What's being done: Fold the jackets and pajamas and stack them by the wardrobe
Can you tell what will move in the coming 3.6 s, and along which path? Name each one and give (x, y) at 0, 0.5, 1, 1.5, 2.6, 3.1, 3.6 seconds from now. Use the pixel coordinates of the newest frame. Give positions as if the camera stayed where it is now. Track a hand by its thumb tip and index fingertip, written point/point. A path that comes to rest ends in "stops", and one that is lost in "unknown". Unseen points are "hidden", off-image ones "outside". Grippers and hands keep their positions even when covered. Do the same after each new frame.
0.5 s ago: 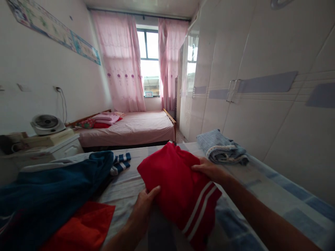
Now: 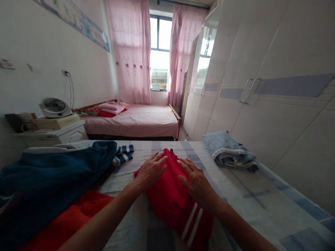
red jacket with white stripes: (174, 195) (174, 190) (177, 184) (185, 191) (294, 215) (272, 191) (272, 191)
left hand: (163, 166)/(166, 158) (156, 167)/(157, 162) (153, 166)/(156, 163) (147, 161)/(150, 160) (150, 163)/(151, 164) (149, 163)/(152, 164) (150, 167)/(152, 166)
right hand: (181, 177)/(177, 164) (193, 184)/(192, 175) (191, 173)/(189, 178) (203, 175)/(198, 168) (247, 167)/(246, 159) (189, 184)/(188, 176) (190, 183)/(188, 176)

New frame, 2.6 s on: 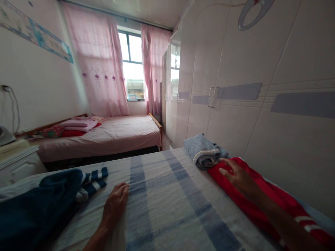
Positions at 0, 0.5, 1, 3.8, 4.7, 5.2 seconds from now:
red jacket with white stripes: (262, 202) (247, 195) stops
teal jacket with gray sleeves: (39, 209) (39, 209) (39, 209) outside outside outside
left hand: (127, 187)/(130, 187) (126, 187)/(131, 187) (128, 191)/(132, 189) outside outside outside/(92, 250)
right hand: (220, 167)/(219, 159) (174, 198)/(172, 188) (175, 197)/(172, 189) (157, 190)/(155, 181) (224, 160)/(221, 163) (219, 200)/(220, 195)

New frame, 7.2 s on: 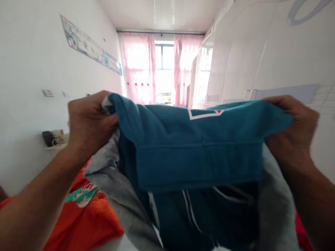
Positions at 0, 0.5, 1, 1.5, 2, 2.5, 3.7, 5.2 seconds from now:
teal jacket with gray sleeves: (194, 171) (174, 193) (174, 191) (175, 189) (184, 165) (171, 204) (170, 194) (171, 210)
right hand: (253, 111)/(247, 105) (204, 176)/(206, 168) (220, 203)/(209, 188) (226, 187)/(211, 180) (225, 149)/(219, 147) (242, 204)/(237, 198) (209, 173)/(208, 176) outside/(214, 241)

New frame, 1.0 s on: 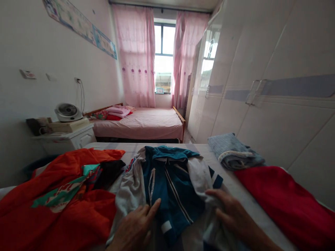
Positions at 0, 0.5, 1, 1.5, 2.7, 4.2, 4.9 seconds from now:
teal jacket with gray sleeves: (170, 190) (172, 187) (183, 164) (166, 205) (166, 190) (166, 212) (169, 208)
left hand: (142, 230)/(159, 201) (144, 240)/(159, 216) (147, 167)/(151, 160) (116, 213)/(119, 201) (144, 159)/(141, 156) outside/(132, 242) (133, 234)/(133, 219)
right hand: (222, 207)/(209, 189) (228, 187)/(211, 178) (233, 147)/(225, 143) (247, 209)/(240, 200) (209, 170)/(207, 173) outside outside/(211, 241)

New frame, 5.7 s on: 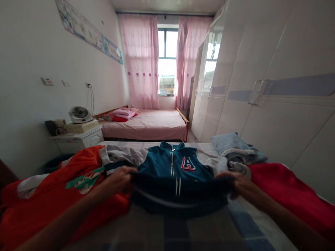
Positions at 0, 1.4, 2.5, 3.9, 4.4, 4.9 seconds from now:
teal jacket with gray sleeves: (175, 178) (180, 187) (178, 180) (179, 179) (177, 170) (179, 176)
left hand: (137, 174)/(141, 177) (142, 211)/(149, 202) (122, 161)/(119, 159) (164, 177)/(165, 181) unknown
right hand: (228, 178)/(218, 176) (248, 200)/(236, 187) (182, 185)/(179, 176) unknown

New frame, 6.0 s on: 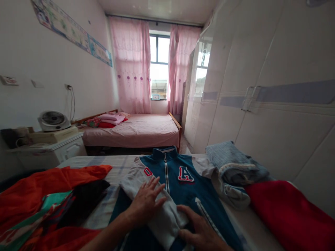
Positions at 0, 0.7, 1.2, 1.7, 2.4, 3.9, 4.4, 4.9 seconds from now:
teal jacket with gray sleeves: (170, 202) (171, 200) (168, 202) (165, 199) (169, 207) (168, 214) (169, 212) (169, 206)
left hand: (165, 198)/(166, 185) (167, 222)/(170, 203) (166, 221)/(171, 203) (160, 201)/(159, 188) (137, 201)/(145, 195) (134, 236)/(146, 217) (132, 241)/(139, 237) (156, 208)/(159, 206)
right hand: (183, 235)/(177, 209) (240, 193)/(246, 203) (248, 167)/(248, 166) (173, 216)/(167, 217) (192, 220)/(184, 215) (203, 216)/(199, 208) (212, 215)/(207, 213) (194, 190)/(191, 185)

